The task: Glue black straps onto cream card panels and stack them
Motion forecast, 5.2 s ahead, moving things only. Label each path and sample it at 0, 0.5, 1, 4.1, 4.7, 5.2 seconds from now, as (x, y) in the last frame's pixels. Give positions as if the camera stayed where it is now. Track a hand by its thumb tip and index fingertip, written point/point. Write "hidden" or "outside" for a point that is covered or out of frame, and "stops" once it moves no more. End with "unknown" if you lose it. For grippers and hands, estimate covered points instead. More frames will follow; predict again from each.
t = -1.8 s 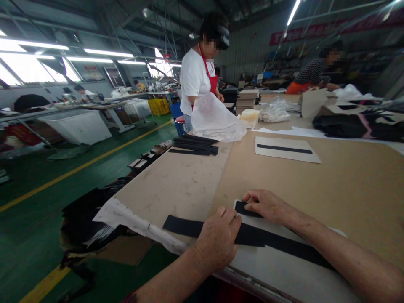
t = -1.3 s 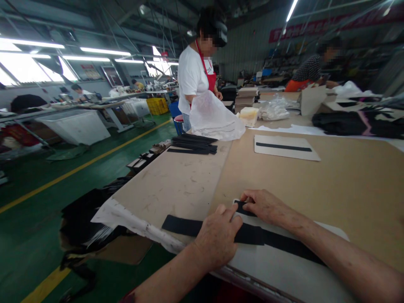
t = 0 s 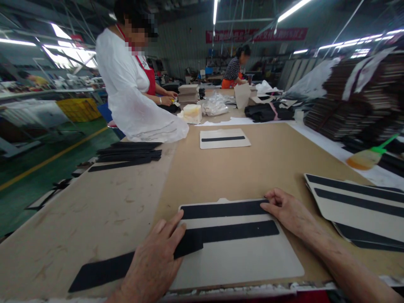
cream card panel with black back: (224, 139) (224, 139) (224, 139) (224, 139) (229, 164) (231, 222)
cream card panel with black back: hidden hidden hidden hidden (219, 148) (224, 190)
black strap: (129, 263) (130, 263) (148, 240) (180, 154) (165, 188) outside
left hand: (172, 251)/(185, 228) (172, 249)/(185, 225) (199, 230)/(200, 210) (202, 148)/(203, 148) (194, 182)/(200, 178) outside/(181, 268)
right hand: (263, 203)/(267, 200) (263, 202)/(266, 202) (254, 216)/(228, 205) unknown

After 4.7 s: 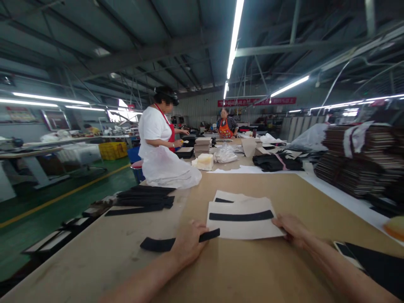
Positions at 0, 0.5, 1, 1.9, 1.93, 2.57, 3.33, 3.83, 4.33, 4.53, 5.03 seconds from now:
cream card panel with black back: (243, 218) outside outside outside stops
cream card panel with black back: (232, 198) (241, 258) (245, 264) stops
black strap: (175, 243) outside outside hidden hidden outside outside outside outside outside outside
left hand: (207, 239)/(212, 234) outside outside unknown
right hand: (268, 217)/(273, 223) outside outside unknown

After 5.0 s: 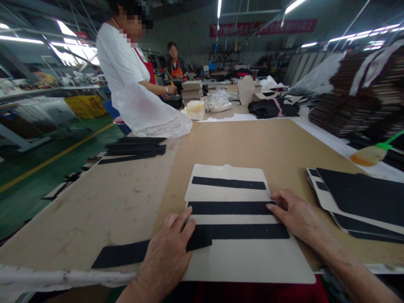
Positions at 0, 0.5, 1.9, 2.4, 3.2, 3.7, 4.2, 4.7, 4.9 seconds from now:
cream card panel with black back: (242, 238) (242, 238) (228, 237) (327, 202) (356, 201) stops
cream card panel with black back: (228, 185) (228, 185) (228, 185) (228, 185) (230, 197) (235, 232) stops
black strap: (231, 208) (227, 205) (225, 206) (318, 172) (353, 183) stops
black strap: (149, 251) (157, 237) (146, 241) (149, 238) (153, 234) outside outside outside (277, 291)
left hand: (179, 245)/(194, 224) (203, 227)/(207, 206) (184, 234)/(192, 223) unknown
right hand: (270, 204)/(273, 201) (268, 221)/(245, 203) (281, 236)/(283, 212) outside (265, 214)/(260, 199) (289, 277)/(275, 273) (263, 271)/(251, 239) (305, 253)/(291, 248) (289, 268)/(278, 268)

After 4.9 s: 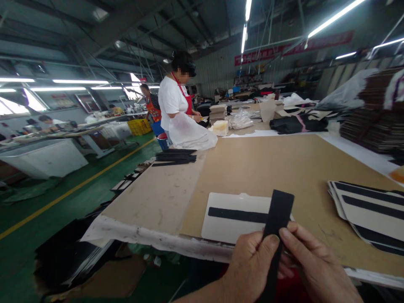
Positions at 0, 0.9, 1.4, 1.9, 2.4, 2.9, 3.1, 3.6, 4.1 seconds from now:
black strap: (273, 246) (239, 202) (237, 201) (248, 201) stops
left hand: (279, 235)/(294, 262) (216, 213)/(217, 213) (217, 212)/(216, 204) (215, 212)/(216, 202) (214, 211)/(216, 202) (215, 211)/(216, 202) (215, 211)/(216, 202) (214, 211)/(216, 202) (240, 225)/(230, 199)
right hand: (280, 228)/(276, 236) (227, 197)/(227, 201) (226, 197)/(226, 200) (276, 199)/(282, 198) (281, 201)/(286, 201) (279, 199)/(282, 201) (279, 199)/(282, 200) (280, 200)/(283, 203) (275, 206)/(253, 195)

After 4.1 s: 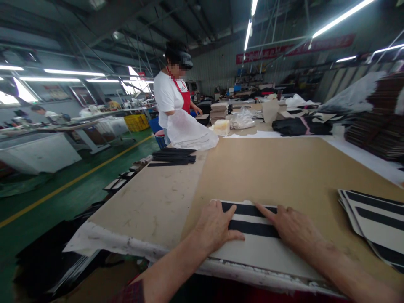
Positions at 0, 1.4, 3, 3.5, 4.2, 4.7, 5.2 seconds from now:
cream card panel with black back: (259, 236) (250, 233) outside outside outside outside outside
stack of cream and black card panels: (379, 228) (379, 228) (379, 228) (379, 228) outside outside outside
left hand: (245, 238)/(233, 207) (210, 223)/(209, 205) unknown
right hand: (283, 217)/(258, 203) (255, 271)/(252, 229) outside outside outside outside outside

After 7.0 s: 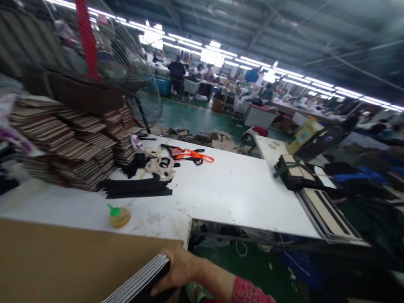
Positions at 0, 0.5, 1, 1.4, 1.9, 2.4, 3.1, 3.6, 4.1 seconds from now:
cream card panel with black back: (151, 288) (247, 249) (305, 225) (332, 215) (297, 188) hidden hidden hidden hidden
stack of cream and black card panels: (139, 284) (236, 248) (296, 225) (322, 215) (293, 190) (275, 190) (278, 193) (281, 191) (282, 190)

